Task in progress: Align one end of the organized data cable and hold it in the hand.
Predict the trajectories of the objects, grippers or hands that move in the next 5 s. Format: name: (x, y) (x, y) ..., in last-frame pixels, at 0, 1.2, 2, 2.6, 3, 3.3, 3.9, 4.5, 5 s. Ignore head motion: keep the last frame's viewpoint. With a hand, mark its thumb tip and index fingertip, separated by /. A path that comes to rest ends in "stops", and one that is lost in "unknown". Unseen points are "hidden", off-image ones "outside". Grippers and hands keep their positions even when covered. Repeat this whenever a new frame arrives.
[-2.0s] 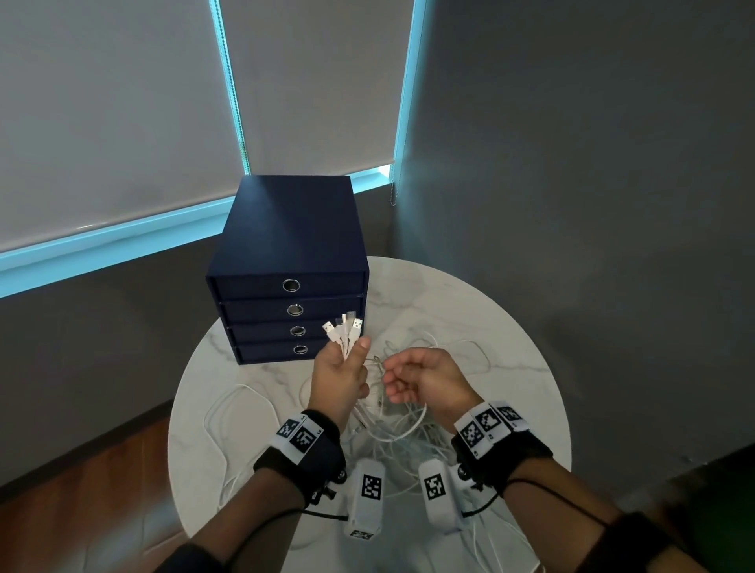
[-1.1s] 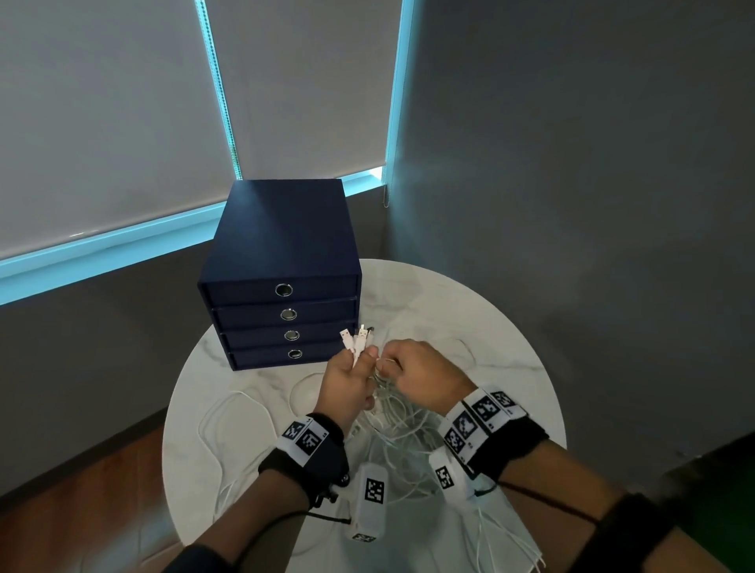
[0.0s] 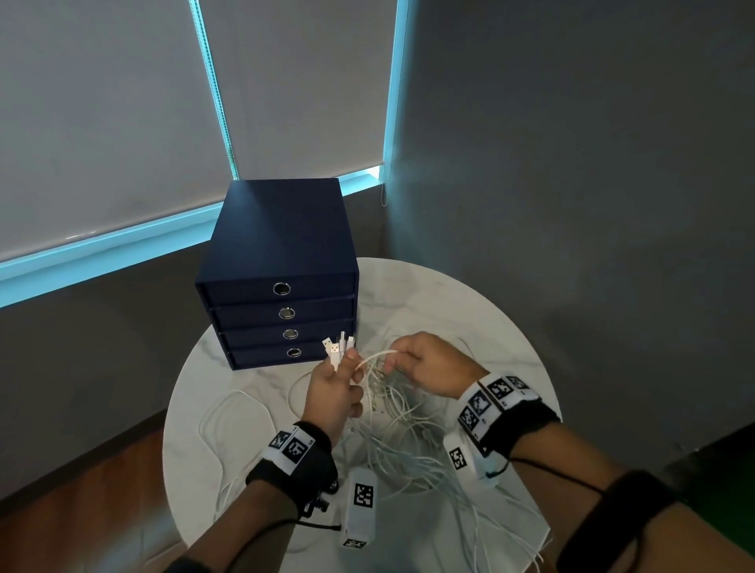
bundle of white data cables: (340, 353) (275, 293) (361, 353) (378, 352) (381, 369) (384, 370) (357, 346) (338, 344) (311, 368)
left hand: (352, 350)/(357, 368) (285, 282)/(299, 300) (371, 349)/(375, 373) (390, 363)/(401, 385) (395, 374)/(402, 392) (401, 376)/(402, 390) (369, 348)/(380, 352) (353, 354)/(362, 353) (320, 389)/(321, 391)
right hand: (393, 355)/(389, 371) (445, 421)/(467, 447) (521, 442)/(520, 424) (374, 346)/(369, 326) (375, 354)/(370, 347) (379, 353)/(372, 353) (379, 394)/(382, 418) (381, 409)/(372, 403) (472, 457)/(486, 457)

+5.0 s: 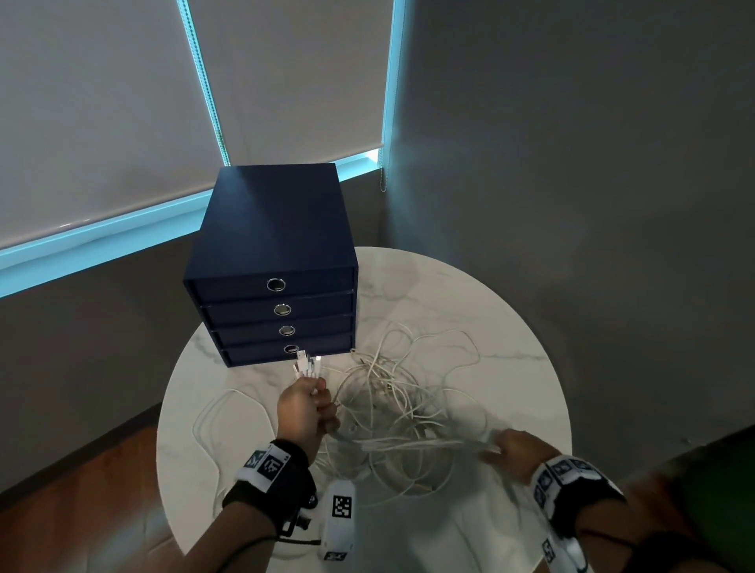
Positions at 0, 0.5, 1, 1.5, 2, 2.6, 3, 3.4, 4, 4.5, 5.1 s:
bundle of white data cables: (308, 367) (307, 384) (296, 397) (303, 381) (313, 358) (321, 347) (323, 350) (324, 351) (328, 355) (336, 362) (355, 366)
white data cable: hidden hidden hidden (352, 392) (376, 284) (347, 336) (344, 349) (343, 355) hidden hidden hidden
left hand: (317, 391)/(319, 393) (317, 407)/(317, 411) (308, 415)/(309, 425) (309, 401)/(311, 408) (316, 363)/(329, 382) (324, 353)/(343, 373) (328, 359)/(343, 376) (325, 358)/(347, 372) (329, 361)/(352, 381) (344, 363)/(356, 389) (356, 369)/(365, 396)
right hand: (476, 457)/(491, 456) (398, 426)/(401, 425) (355, 468)/(350, 464) (351, 400)/(356, 418) (399, 243)/(408, 273) (357, 366)/(340, 372) (346, 359)/(345, 348) (351, 364)/(336, 356) (347, 379)/(337, 380) (339, 356)/(323, 351) (352, 345)/(352, 350)

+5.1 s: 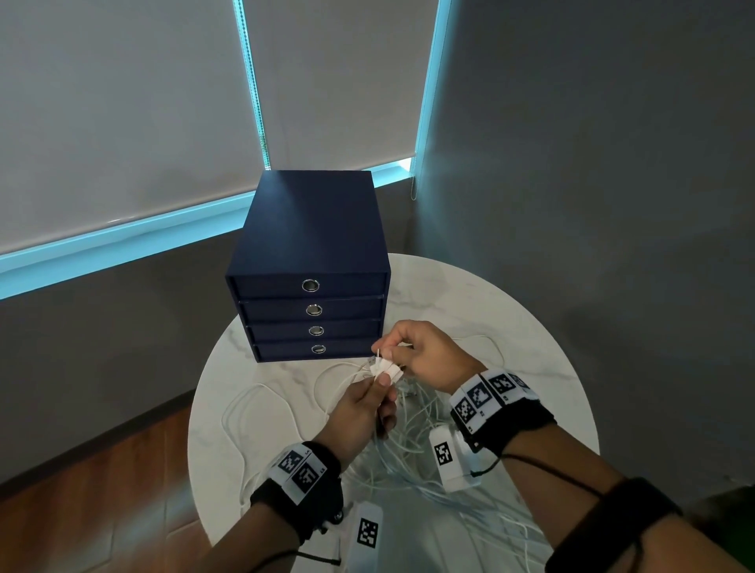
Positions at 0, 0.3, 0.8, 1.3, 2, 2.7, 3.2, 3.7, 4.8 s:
bundle of white data cables: (385, 370) (380, 371) (330, 334) (349, 343) (367, 348) (373, 354) (393, 350) stops
white data cable: hidden hidden hidden hidden (428, 314) (488, 253) (415, 368) (462, 257) (420, 336)
left hand: (385, 373)/(393, 400) (388, 378)/(395, 402) (336, 338)/(350, 355) (360, 346)/(359, 371) (381, 354)/(382, 369) (391, 363)/(392, 378) (408, 361)/(407, 374) (398, 357)/(406, 369) (399, 360)/(410, 361)
right hand: (383, 350)/(383, 354) (368, 351)/(364, 357) (381, 404)/(394, 450) (412, 442)/(401, 436) (452, 331)/(446, 305) (522, 247)/(502, 256) (417, 359)/(423, 376) (491, 248)/(476, 261) (437, 321)/(427, 342)

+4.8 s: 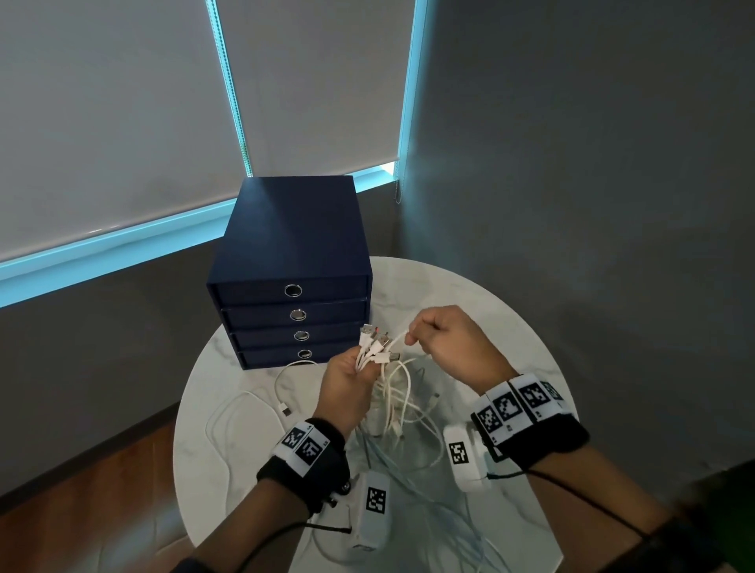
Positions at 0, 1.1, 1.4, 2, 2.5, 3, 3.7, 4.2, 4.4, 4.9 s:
bundle of white data cables: (373, 350) (378, 344) (369, 359) (369, 357) (371, 360) (359, 372) (348, 282) (292, 285) (246, 292) (306, 316)
white data cable: (401, 337) (400, 340) (404, 339) (396, 388) (394, 379) (460, 289) hidden hidden hidden hidden
left hand: (381, 361)/(391, 362) (385, 353)/(397, 358) (376, 366)/(382, 369) (379, 367)/(390, 375) (380, 369)/(390, 371) (373, 385)/(377, 396) (364, 281)/(376, 302) (313, 277)/(325, 296) (267, 281)/(281, 300) (319, 323)/(322, 339)
right hand: (416, 321)/(407, 342) (408, 324)/(402, 343) (422, 327)/(413, 341) (397, 376)/(399, 389) (395, 364)/(396, 384) (458, 289)/(442, 295) (514, 319)/(514, 319) (417, 413)/(436, 435) (465, 431)/(475, 445) (591, 384)/(598, 398)

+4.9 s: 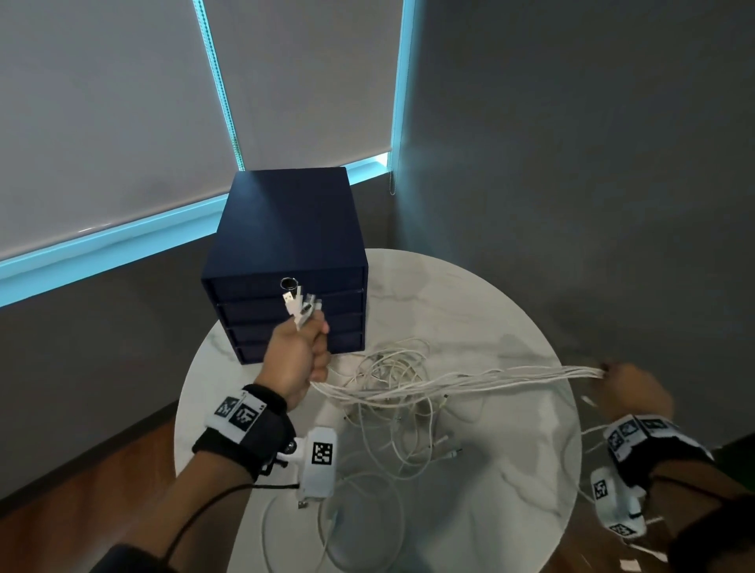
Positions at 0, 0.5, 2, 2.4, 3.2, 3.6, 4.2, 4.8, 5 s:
bundle of white data cables: (302, 308) (306, 357) (260, 372) (323, 343) (274, 312) (350, 323) (352, 345) (346, 345) (331, 344)
white data cable: hidden hidden (319, 353) (343, 343) (394, 361) (398, 390) (401, 348) (434, 285) (446, 280)
left hand: (316, 315)/(319, 331) (326, 363)/(312, 380) (277, 380)/(278, 392) (338, 357)/(344, 371) (289, 312)/(292, 333) (366, 335)/(366, 343) (374, 359)/(369, 361) (365, 359)/(361, 364) (348, 349)/(353, 358)
right hand: (587, 368)/(593, 382) (517, 462)/(535, 456) (330, 363)/(328, 367) (342, 353)/(349, 360) (445, 363)/(438, 366) (380, 345)/(362, 350) (411, 365)/(404, 338) (482, 249)/(467, 268) (510, 288)/(497, 287)

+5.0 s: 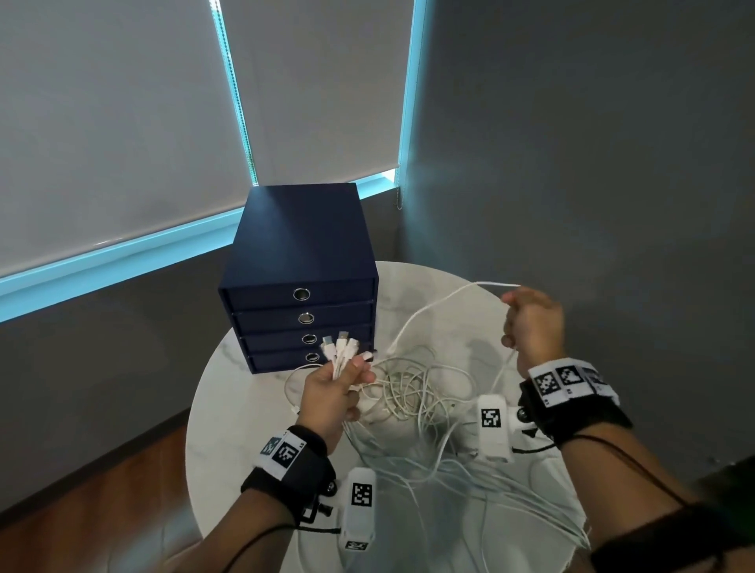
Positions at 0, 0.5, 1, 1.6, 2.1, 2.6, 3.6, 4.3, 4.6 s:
bundle of white data cables: (342, 353) (349, 320) (304, 280) (337, 333) (338, 380) (338, 359) (356, 320) (355, 350) (362, 330)
white data cable: hidden hidden hidden hidden hidden hidden (395, 348) (411, 374) (390, 351)
left hand: (359, 358)/(363, 367) (361, 319)/(366, 341) (316, 276)/(327, 297) (347, 335)/(345, 356) (349, 384)/(341, 403) (352, 365)/(344, 386) (376, 327)/(387, 333) (372, 364)/(365, 375) (383, 343)/(376, 350)
right hand: (517, 300)/(505, 299) (497, 349)/(510, 345) (418, 401)/(433, 422) (584, 354)/(592, 369) (530, 458)/(534, 445) (475, 420)/(483, 432) (400, 336)/(403, 331) (511, 299)/(523, 287) (390, 347)/(389, 341)

